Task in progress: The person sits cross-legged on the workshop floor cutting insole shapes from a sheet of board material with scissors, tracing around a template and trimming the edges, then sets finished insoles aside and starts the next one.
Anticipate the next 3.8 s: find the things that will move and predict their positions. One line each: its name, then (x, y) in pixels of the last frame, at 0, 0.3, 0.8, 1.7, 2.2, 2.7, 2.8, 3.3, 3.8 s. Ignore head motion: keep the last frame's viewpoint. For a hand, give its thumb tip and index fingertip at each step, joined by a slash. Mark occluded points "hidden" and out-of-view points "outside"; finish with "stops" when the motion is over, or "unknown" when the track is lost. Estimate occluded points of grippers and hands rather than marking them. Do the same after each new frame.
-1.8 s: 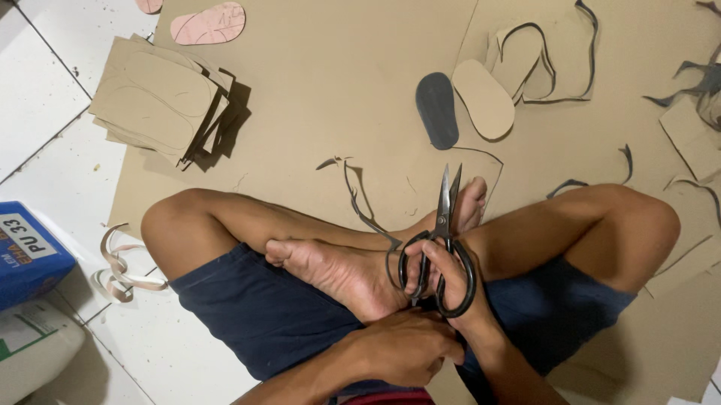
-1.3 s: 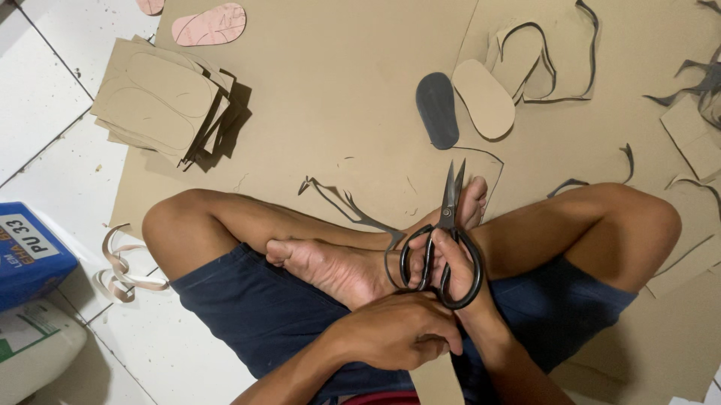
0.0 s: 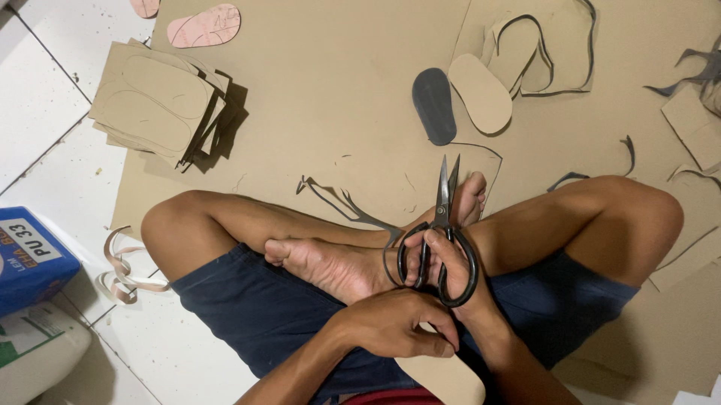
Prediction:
tan insole with dark backing: (443, 377) (443, 367) (435, 368) (431, 364) stops
left hand: (447, 353)/(451, 349) (444, 350)/(455, 344) (444, 337)/(453, 335) (444, 325)/(452, 326) (443, 322)/(450, 325) stops

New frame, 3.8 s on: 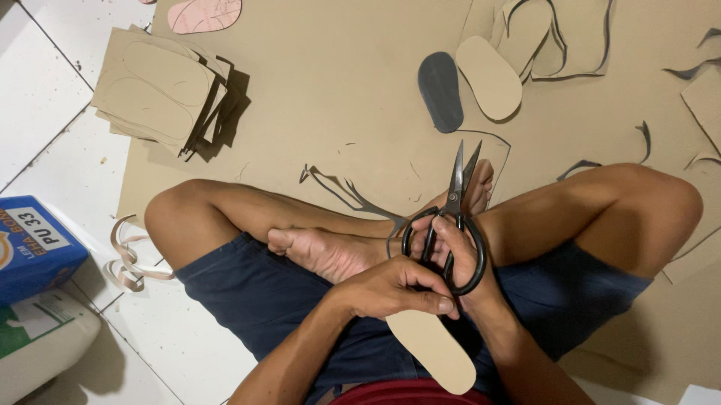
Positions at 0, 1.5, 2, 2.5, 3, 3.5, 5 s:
black-handled scissors: (453, 208) (474, 171) (460, 194) (471, 209) (483, 221) (456, 222) (591, 120)
tan insole with dark backing: (431, 350) (417, 218) (417, 217) (436, 222) (422, 211) (411, 245) (458, 73)
tan insole stack: (489, 78) (489, 78) (489, 78) (489, 78) (489, 78) (489, 78) (523, 101)
left hand: (446, 308)/(455, 313) (415, 210)/(418, 201) (385, 212)/(404, 203) (419, 231)/(418, 202) (404, 217)/(400, 187) (405, 210)/(409, 196) (433, 65)/(445, 56)
right hand: (441, 218)/(421, 226) (461, 184)/(442, 190) (435, 217)/(426, 212) (457, 225)/(437, 220) (452, 238)/(442, 240) (449, 225)/(435, 232) (536, 133)/(536, 147)

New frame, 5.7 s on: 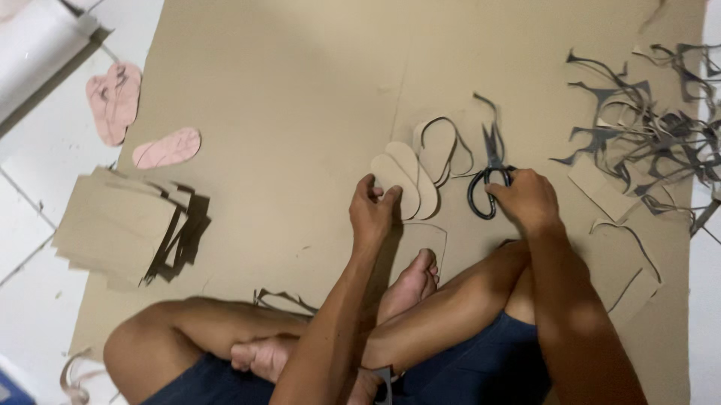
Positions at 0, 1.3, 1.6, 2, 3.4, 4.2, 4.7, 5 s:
tan insole stack: (397, 186) (426, 164) (426, 139) (365, 170) (373, 185) (525, 181) (570, 273) (600, 281)
left hand: (404, 176)/(374, 163) (445, 155)/(408, 122) (437, 151)/(409, 119) (372, 184)/(344, 159) (374, 213)/(327, 172) (346, 216)/(324, 183) (342, 226)/(337, 202) (330, 261)/(329, 238)
right hand: (474, 181)/(502, 182) (416, 133)/(432, 153) (412, 121)/(433, 111) (353, 181)/(369, 141) (370, 193)/(377, 151) (521, 186)/(549, 155) (567, 269)/(578, 260) (585, 271)/(622, 262)

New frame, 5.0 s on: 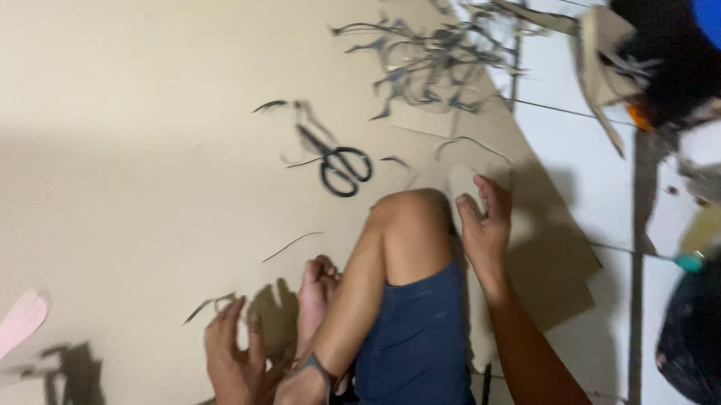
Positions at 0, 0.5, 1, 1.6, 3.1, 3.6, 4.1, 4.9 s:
black-handled scissors: (331, 158) (332, 154) (328, 159) (338, 161) hidden hidden (284, 258) (328, 255)
tan board with traced insole outlines: outside outside outside outside outside outside outside (291, 328)
forked dark offcut strip: (210, 306) (254, 310) (264, 169) (269, 36) stops
left hand: (255, 319)/(241, 301) (296, 351)/(302, 336) (266, 228)/(240, 179) (288, 316)/(288, 301) (301, 297)/(302, 290) (75, 336)/(13, 364) (79, 332)/(9, 368) (282, 329)/(286, 320)
right hand: (456, 190)/(476, 166) (340, 176)/(341, 163) (324, 188)/(332, 155) (335, 161)/(323, 154) unknown

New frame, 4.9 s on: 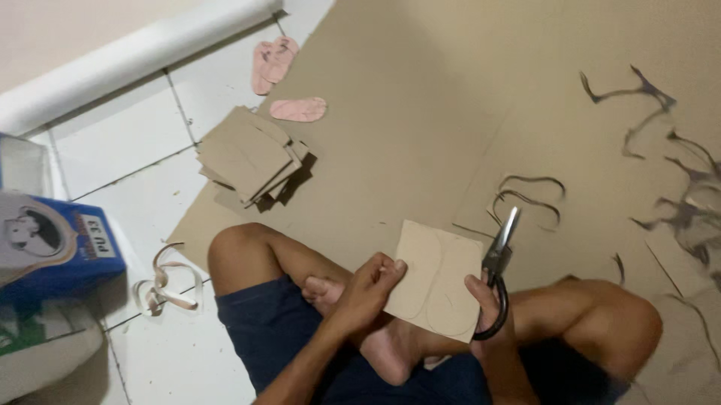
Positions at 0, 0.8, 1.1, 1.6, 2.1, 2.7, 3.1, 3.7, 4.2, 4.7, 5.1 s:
black-handled scissors: (496, 264) (444, 333) (450, 345) (445, 350) (457, 359) (459, 365) (464, 373) (461, 371) stops
tan board with traced insole outlines: (436, 279) (407, 220) (416, 226) (413, 236) (423, 268) (420, 276) (426, 287) (432, 308) (421, 334) (410, 345) (402, 355)
left hand: (406, 271)/(403, 268) (402, 273)/(411, 279) (409, 278)/(424, 279) (400, 279)/(403, 294) (413, 302)/(419, 327) (408, 294)/(407, 322) (418, 297)/(421, 323) (411, 292)/(397, 339) (415, 311)/(382, 348) (416, 316)/(411, 332) (422, 326)/(431, 335)
right hand: (473, 282)/(456, 275) (442, 354)/(418, 319) (445, 370)/(424, 334) (427, 381)/(434, 363) (427, 367)/(434, 341) (435, 378)/(435, 356) (431, 365)/(441, 335) (439, 378)/(437, 353) (436, 378)/(435, 351) (433, 386)/(432, 350) (434, 393)/(430, 359)

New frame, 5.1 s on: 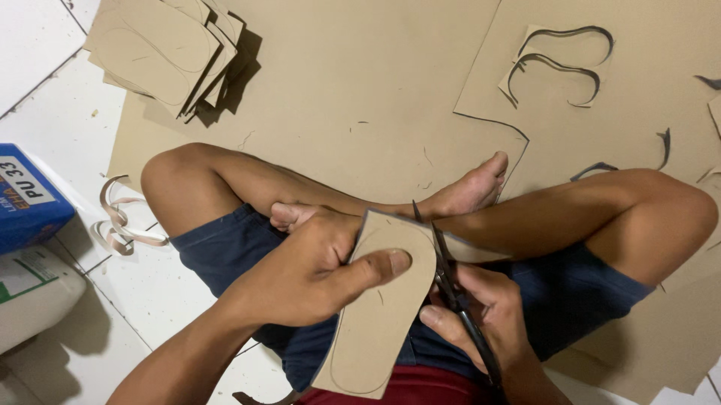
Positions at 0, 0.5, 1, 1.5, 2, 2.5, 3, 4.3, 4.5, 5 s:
black-handled scissors: (451, 287) (457, 268) (454, 278) (453, 283) (450, 283) (438, 285) (445, 286) (453, 301) (460, 309) (465, 319)
tan board with traced insole outlines: (377, 301) (363, 242) (356, 255) (349, 252) (341, 237) (325, 203) (343, 199) (394, 245) (402, 254) (414, 278)
left hand: (404, 260)/(418, 263) (415, 243)/(428, 225) (405, 236)/(451, 192) (398, 244)/(420, 240) (387, 237)/(401, 243) (372, 228)/(377, 216) (356, 212)/(367, 210) (401, 249)/(410, 258) (410, 258)/(421, 267) (406, 248)/(421, 249)
right hand: (426, 310)/(423, 274) (435, 308)/(434, 272) (448, 312)/(423, 266) (449, 318)/(426, 276) (447, 318)/(418, 267) (433, 331)/(413, 286) (443, 326)/(419, 276) (422, 308)/(425, 284) (425, 309)/(429, 288) (432, 293)/(427, 279)

